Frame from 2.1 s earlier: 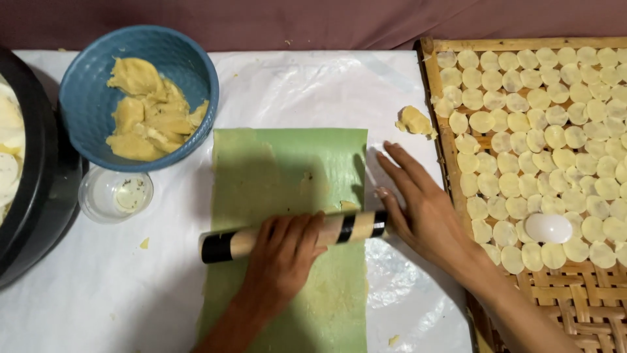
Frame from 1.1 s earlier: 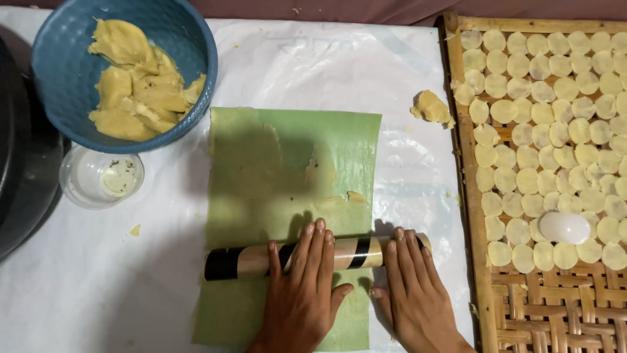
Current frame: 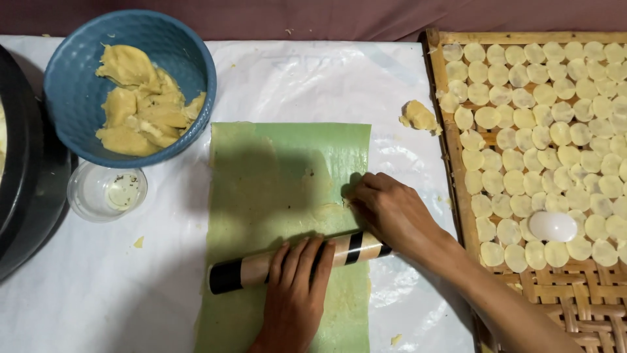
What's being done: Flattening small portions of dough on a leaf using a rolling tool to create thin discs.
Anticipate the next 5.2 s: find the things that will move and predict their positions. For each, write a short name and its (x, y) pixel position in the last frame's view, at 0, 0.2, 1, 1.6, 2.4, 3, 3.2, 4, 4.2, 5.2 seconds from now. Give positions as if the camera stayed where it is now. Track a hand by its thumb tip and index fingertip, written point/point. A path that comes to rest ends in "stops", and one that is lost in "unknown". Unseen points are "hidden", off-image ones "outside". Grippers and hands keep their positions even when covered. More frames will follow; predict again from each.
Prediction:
black-striped rolling pin: (313, 256) (309, 266) (304, 253) (309, 220) (314, 244) (312, 206) (314, 185) (303, 203) (310, 241) (312, 179)
left hand: (318, 262)/(331, 242) (318, 274)/(329, 258) (311, 259)/(326, 240) (342, 213)/(318, 169) (358, 274)/(328, 219) (344, 195)/(320, 150) (343, 151)/(318, 105) (316, 211)/(310, 186) (313, 250)/(308, 216) (332, 157)/(311, 104)
right hand: (355, 205)/(345, 195) (364, 212)/(350, 202) (380, 261)/(371, 231) (367, 204)/(372, 162) (370, 259)/(383, 209) (364, 182)/(368, 142) (366, 135)/(375, 100) (378, 209)/(372, 170) (363, 254)/(359, 219) (349, 150)/(361, 108)

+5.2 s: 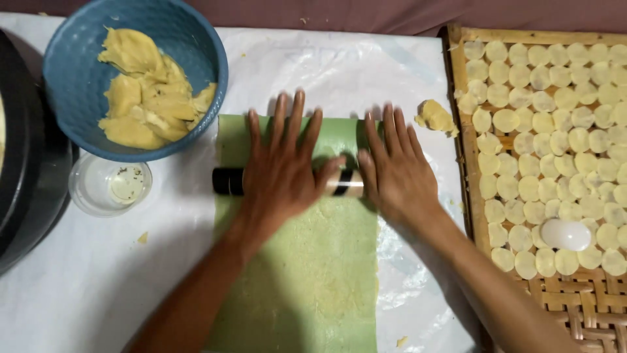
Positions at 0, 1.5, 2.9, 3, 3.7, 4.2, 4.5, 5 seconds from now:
black-striped rolling pin: (321, 182) (326, 246) (328, 209) (328, 201) (327, 213) (327, 181) (326, 157) (331, 142)
left hand: (342, 159)/(320, 106) (351, 304)/(329, 252) (348, 216)/(327, 169) (344, 197)/(326, 155) (326, 238)/(330, 206) (348, 187)/(325, 142) (355, 131)/(333, 82) (332, 159)/(328, 125)
right hand: (359, 153)/(372, 110) (457, 144)/(450, 106) (366, 230)/(379, 185) (366, 215)/(378, 170) (361, 232)/(389, 181) (364, 185)/(378, 142) (370, 123)/(387, 87) (401, 89)/(392, 90)

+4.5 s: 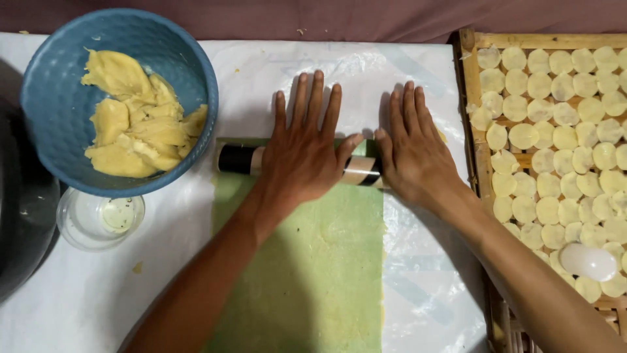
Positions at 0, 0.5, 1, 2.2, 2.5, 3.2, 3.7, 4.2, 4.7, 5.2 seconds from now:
black-striped rolling pin: (330, 168) (335, 151) (346, 106) (320, 217) (315, 175) (315, 174) (332, 245) (328, 238) (357, 268) (335, 248)
left hand: (361, 139)/(337, 85) (336, 169)/(332, 132) (328, 129)/(305, 107) (328, 233)/(315, 200) (318, 159)/(294, 114) (320, 155)/(286, 110) (360, 289)/(327, 243) (340, 237)/(300, 192) (370, 308)/(357, 275) (363, 315)/(304, 220)
right hand: (377, 131)/(397, 89) (413, 92)/(403, 91) (392, 155)/(387, 141) (383, 233)/(376, 206) (369, 169)/(365, 129) (360, 167)/(358, 123) (373, 223)/(375, 170) (366, 201)/(369, 150) (443, 297)/(441, 260) (418, 256)/(415, 225)

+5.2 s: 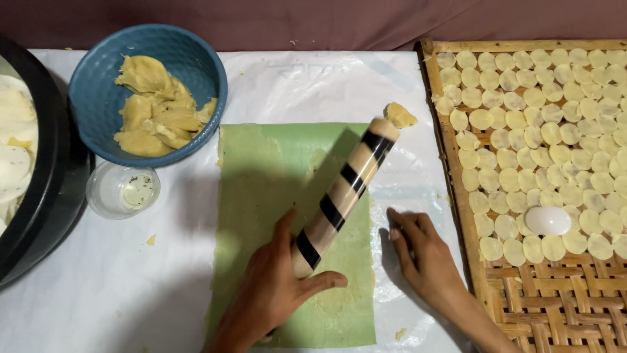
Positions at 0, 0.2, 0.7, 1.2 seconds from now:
black-striped rolling pin: (321, 227) (338, 130) (343, 84) (325, 70)
left hand: (348, 282)/(293, 207) (319, 169)/(312, 141) (326, 128)/(313, 110) (321, 117)/(307, 101)
right hand: (395, 235)/(391, 210) (392, 213)/(386, 193) (384, 200)/(376, 190) (389, 197)/(379, 201)

